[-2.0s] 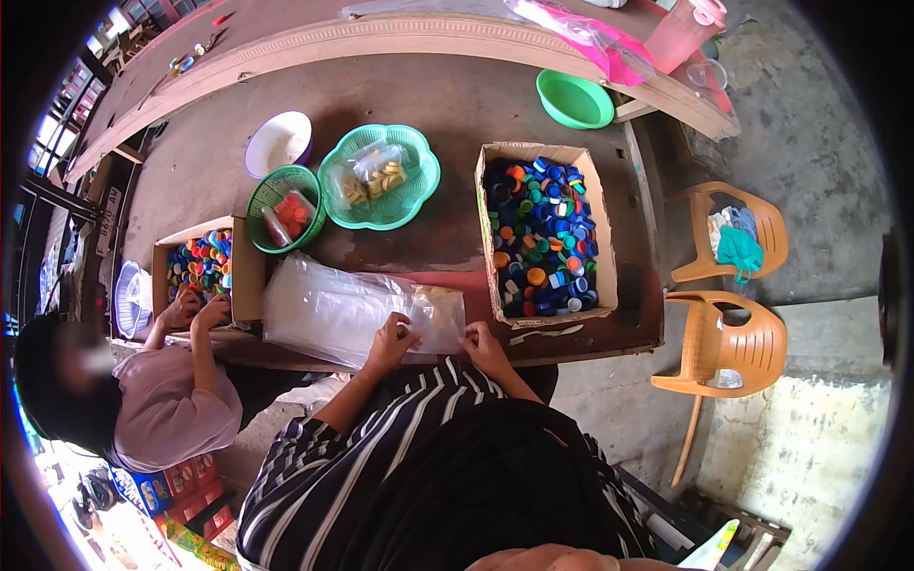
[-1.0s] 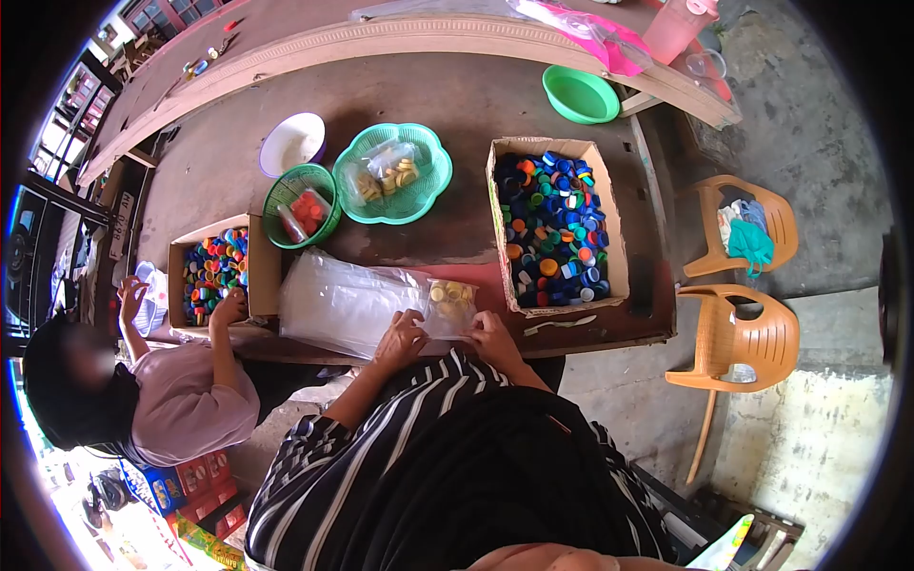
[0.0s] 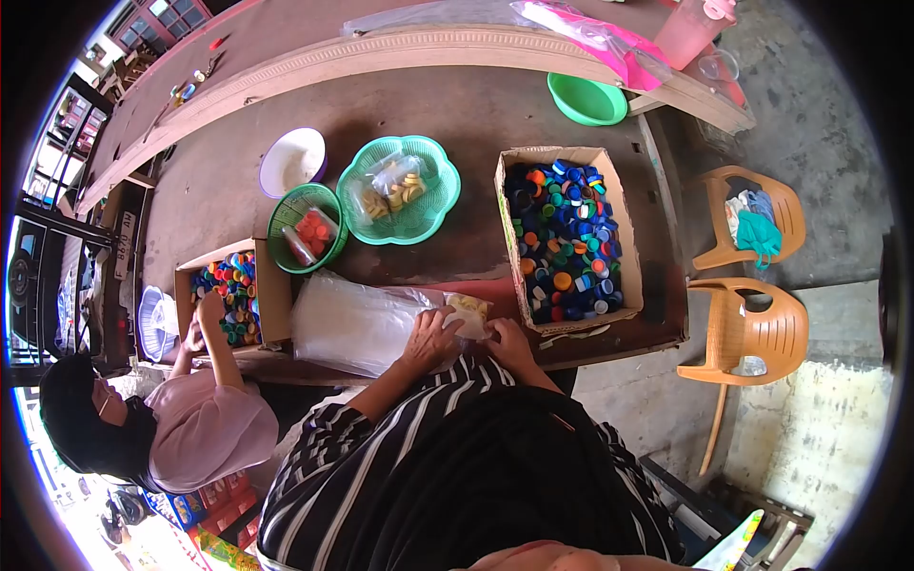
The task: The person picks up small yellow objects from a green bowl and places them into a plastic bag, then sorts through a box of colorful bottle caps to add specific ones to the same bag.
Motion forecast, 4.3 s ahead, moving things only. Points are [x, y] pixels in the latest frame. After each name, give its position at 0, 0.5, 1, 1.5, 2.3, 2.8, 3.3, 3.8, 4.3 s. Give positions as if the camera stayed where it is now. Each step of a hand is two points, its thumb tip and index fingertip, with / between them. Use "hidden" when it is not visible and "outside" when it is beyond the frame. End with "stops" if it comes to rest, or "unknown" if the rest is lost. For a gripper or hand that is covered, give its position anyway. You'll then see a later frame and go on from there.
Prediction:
clear packet filled with yellow caps: [467, 313] [474, 310] [426, 238] [424, 202] [402, 184] [414, 199] stops
small clear plastic bag: hidden hidden hidden hidden hidden hidden [434, 330] [439, 326] [446, 313]
left hand: [459, 345]/[460, 322] [471, 331]/[471, 313] [412, 219]/[408, 220] [414, 186]/[404, 179] [429, 199]/[427, 173] [445, 342]/[443, 322] [456, 326]/[455, 315] [446, 309]/[445, 297] [444, 305]/[451, 293]
right hand: [481, 342]/[487, 327] [489, 325]/[488, 313] [519, 306]/[526, 285] [536, 311]/[537, 305] stops

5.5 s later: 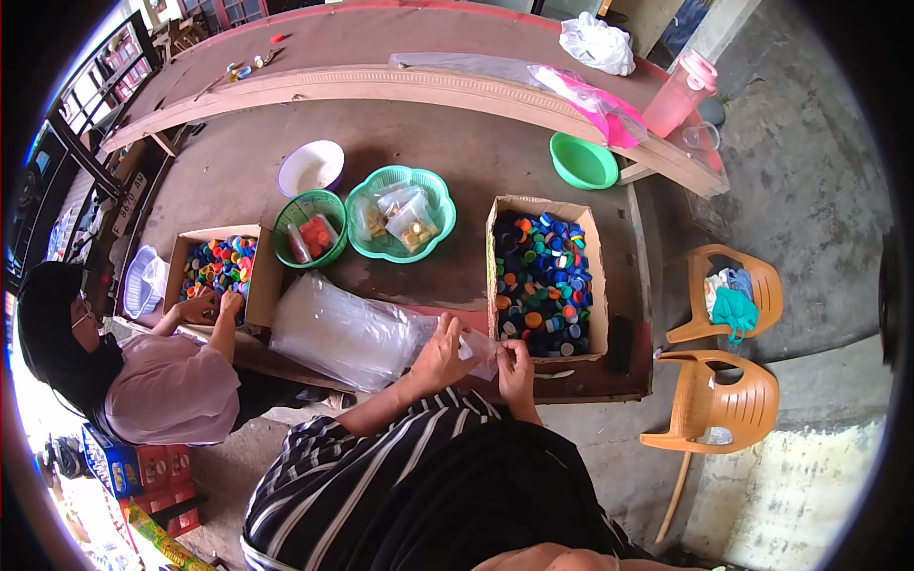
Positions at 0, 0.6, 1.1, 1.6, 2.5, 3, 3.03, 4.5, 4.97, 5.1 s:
small clear plastic bag: [471, 351] [485, 348] [469, 322] [474, 323] [489, 331] [490, 335] [491, 335] [509, 357] [498, 354] [505, 349]
left hand: [465, 351]/[463, 328] [484, 361]/[496, 357] [450, 331]/[460, 308] [460, 331]/[459, 308] [475, 344]/[475, 324] [479, 346]/[478, 328] [480, 345]/[479, 326] [490, 364]/[496, 333] [479, 358]/[484, 331] [483, 355]/[488, 325]
right hand: [496, 349]/[500, 347] [521, 358]/[528, 348] [519, 270]/[523, 253] [518, 287]/[509, 260] [509, 253]/[496, 247] [543, 300]/[530, 302] [544, 298]/[530, 299] [511, 344]/[505, 337] [531, 298]/[533, 296] [535, 296]/[538, 293]

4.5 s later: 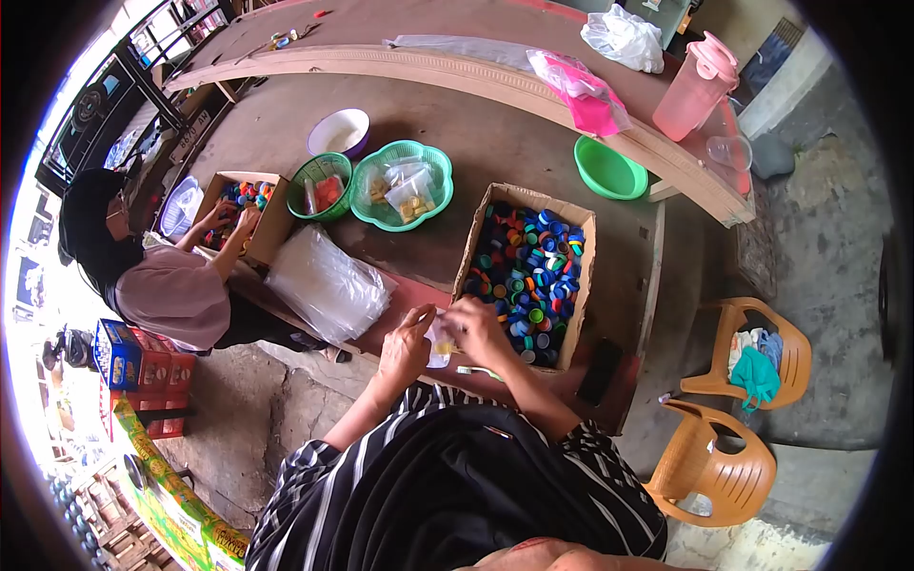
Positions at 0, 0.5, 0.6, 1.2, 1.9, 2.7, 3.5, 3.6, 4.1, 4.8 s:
small clear plastic bag: [440, 340] [429, 333] [436, 330] [417, 313] [401, 300] [434, 291] [377, 292] [374, 306] [395, 313] [407, 307]
left hand: [419, 340]/[434, 312] [409, 331]/[421, 306] [412, 329]/[425, 301] [411, 329]/[427, 295] [384, 321]/[396, 286] [417, 303]/[432, 271] [357, 322]/[374, 288] [356, 317]/[372, 282] [368, 326]/[384, 291] [384, 323]/[399, 289]
right hand: [446, 327]/[441, 318] [502, 293]/[504, 291] [502, 290]/[505, 287] [439, 323]/[433, 305] [523, 232]/[526, 234] [497, 287]/[503, 266] [492, 299]/[492, 293] [487, 324]/[483, 320] [510, 273]/[511, 256] [515, 290]/[504, 280]

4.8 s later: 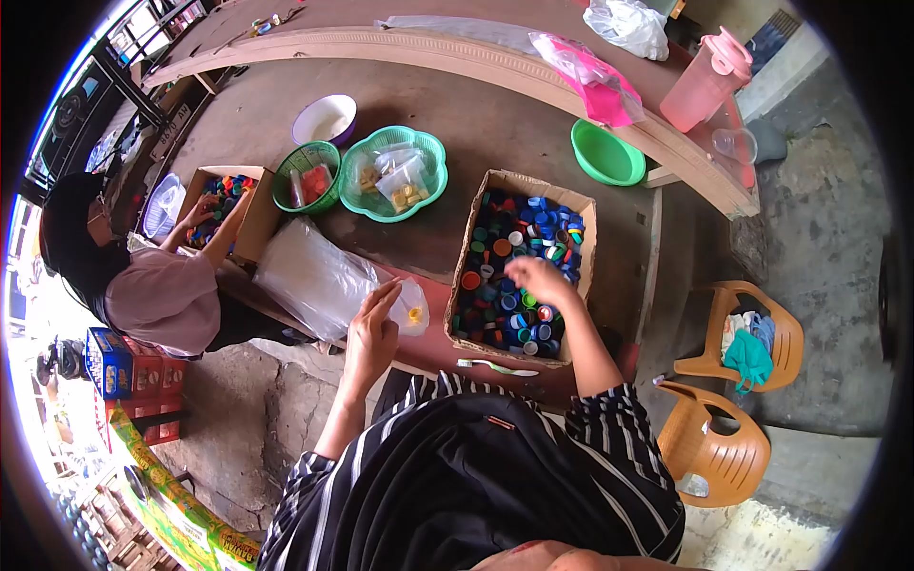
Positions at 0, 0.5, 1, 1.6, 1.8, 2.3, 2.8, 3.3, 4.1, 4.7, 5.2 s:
small clear plastic bag: [408, 307] [416, 303] [421, 301] [421, 305] [419, 308] [419, 318] [441, 319] [433, 311] [434, 308] [444, 318] [421, 313]
yellow bottle cap: hidden hidden hidden hidden hidden hidden hidden hidden [511, 277] [466, 307] hidden
left hand: [385, 324]/[400, 288] [393, 317]/[408, 282] [400, 315]/[414, 282] [399, 321]/[413, 287] [396, 324]/[410, 290] [400, 330]/[415, 297] [425, 332]/[445, 300] [413, 323]/[430, 291] [410, 317]/[432, 287] [425, 327]/[443, 296] [390, 331]/[408, 292]
right hand: [516, 281]/[505, 271] [521, 261]/[511, 244] [524, 275]/[514, 263] [513, 295]/[509, 288] [510, 282]/[509, 275] [500, 308]/[510, 292] [490, 323]/[504, 306] [490, 297]/[502, 279] [513, 278]/[517, 279] [467, 321]/[473, 302] [517, 283]/[519, 274]

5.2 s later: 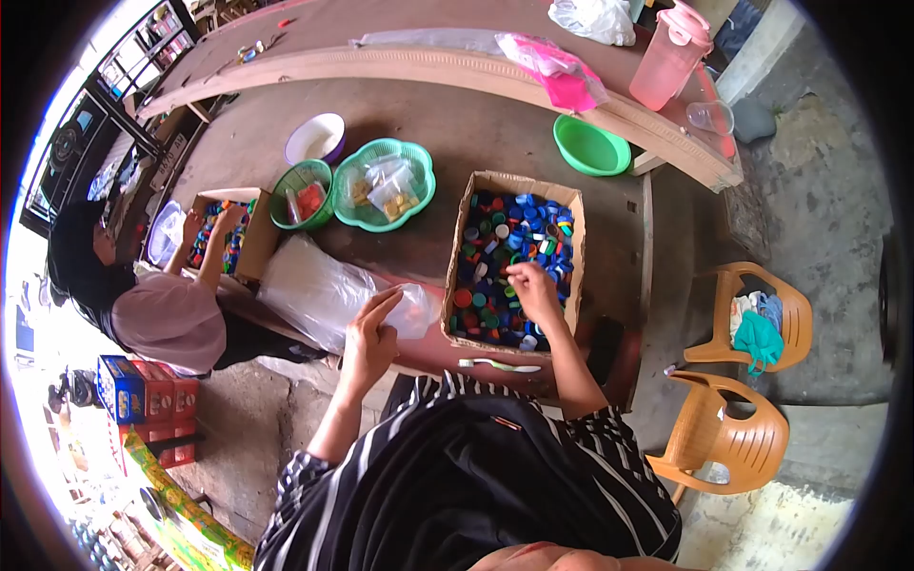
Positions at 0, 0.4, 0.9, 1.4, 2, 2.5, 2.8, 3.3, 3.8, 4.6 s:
small clear plastic bag: [411, 310] [401, 304] [405, 298] [406, 293] [411, 289] [410, 290] [409, 295] [407, 303] stops
left hand: [383, 328]/[398, 290] [378, 320]/[393, 283] [383, 314]/[395, 278] [383, 310]/[398, 273] [388, 307]/[402, 272] [388, 309]/[402, 274] [386, 314]/[401, 277] [382, 320]/[397, 284] stops
right hand: [508, 278]/[509, 269] [491, 298]/[478, 290] [500, 310]/[489, 306] [513, 321]/[500, 315] [500, 309]/[488, 303] [506, 293]/[491, 285] [487, 332]/[473, 329] [477, 324]/[463, 319] [499, 301]/[497, 279] [485, 325]/[482, 303]

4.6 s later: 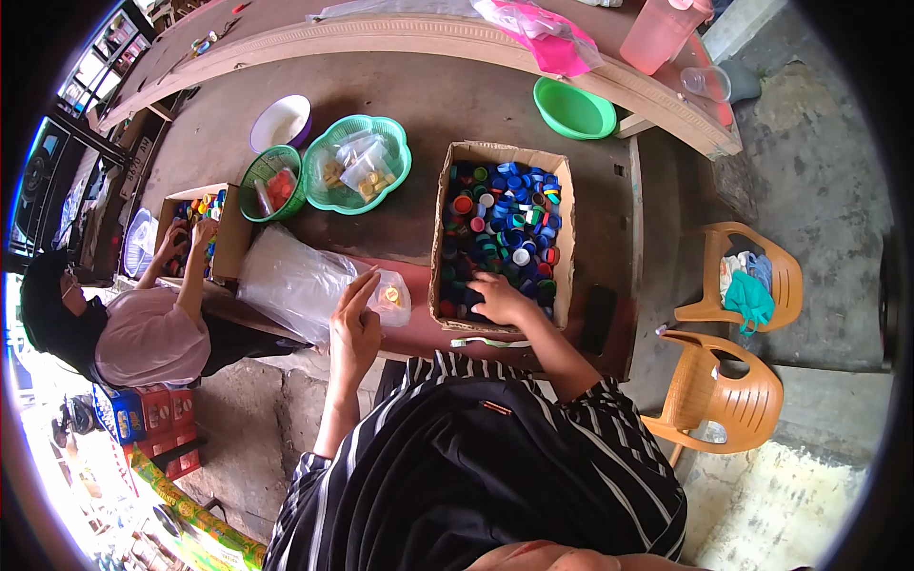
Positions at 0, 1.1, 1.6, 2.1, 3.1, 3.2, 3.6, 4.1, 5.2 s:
small clear plastic bag: [388, 298] [401, 287] [407, 284] [407, 285] [406, 286] [404, 285] [408, 249] [383, 266] [363, 276]
light blue bottle cap: hidden hidden hidden hidden [473, 215] [436, 225] [396, 221] [345, 217] [345, 217]
left hand: [364, 315]/[376, 275] [374, 304]/[391, 265] [381, 303]/[396, 265] [381, 304]/[398, 264] [383, 308]/[395, 268] [380, 302]/[389, 263] [420, 266]/[390, 231] [360, 265]/[361, 262] [337, 281]/[338, 273]
right hand: [475, 304]/[470, 281] [500, 245]/[525, 204] [480, 303]/[468, 277] [488, 270]/[484, 237] [513, 233]/[502, 201] [509, 250]/[495, 226] [562, 252]/[569, 240] [576, 140]/[578, 132] [599, 148]/[607, 131]

